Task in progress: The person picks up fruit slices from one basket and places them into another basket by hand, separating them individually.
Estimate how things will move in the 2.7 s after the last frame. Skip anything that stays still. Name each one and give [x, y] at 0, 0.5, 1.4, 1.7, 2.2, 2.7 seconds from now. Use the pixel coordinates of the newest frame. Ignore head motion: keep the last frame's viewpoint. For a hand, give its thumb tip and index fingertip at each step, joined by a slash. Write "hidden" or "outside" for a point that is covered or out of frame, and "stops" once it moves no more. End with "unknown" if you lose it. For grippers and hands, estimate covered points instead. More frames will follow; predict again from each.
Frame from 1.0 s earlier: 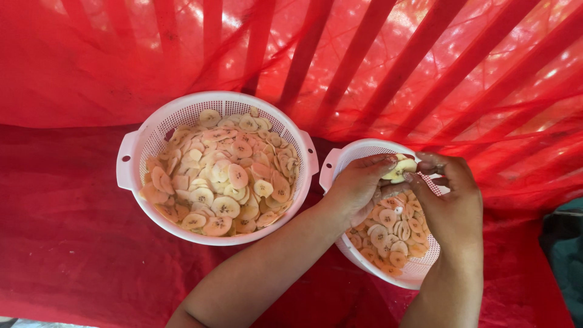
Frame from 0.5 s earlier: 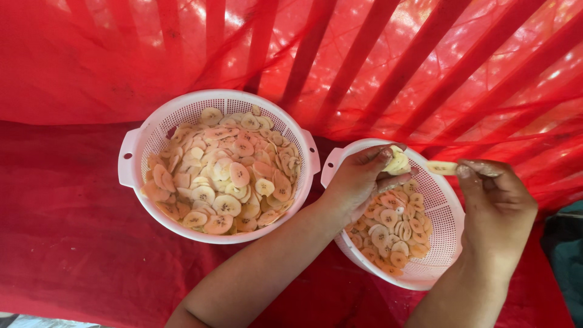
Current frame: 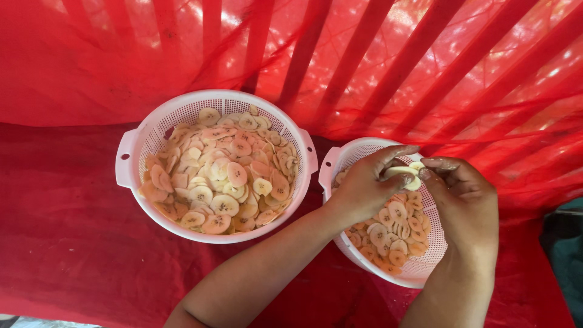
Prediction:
small bunch of banana slices: [404, 175] [400, 174] [392, 167] hidden hidden hidden
single banana slice: hidden hidden [422, 166] [448, 164] hidden hidden
left hand: [409, 178]/[415, 151] [399, 170]/[399, 143] [399, 180]/[399, 152] [396, 184]/[396, 153] [393, 178]/[393, 143] [235, 143]/[234, 125]
right hand: [425, 173]/[426, 161] [427, 175]/[427, 161] [434, 171]/[440, 159] [464, 164]/[472, 157] [470, 162]/[474, 159] [467, 162]/[472, 154]

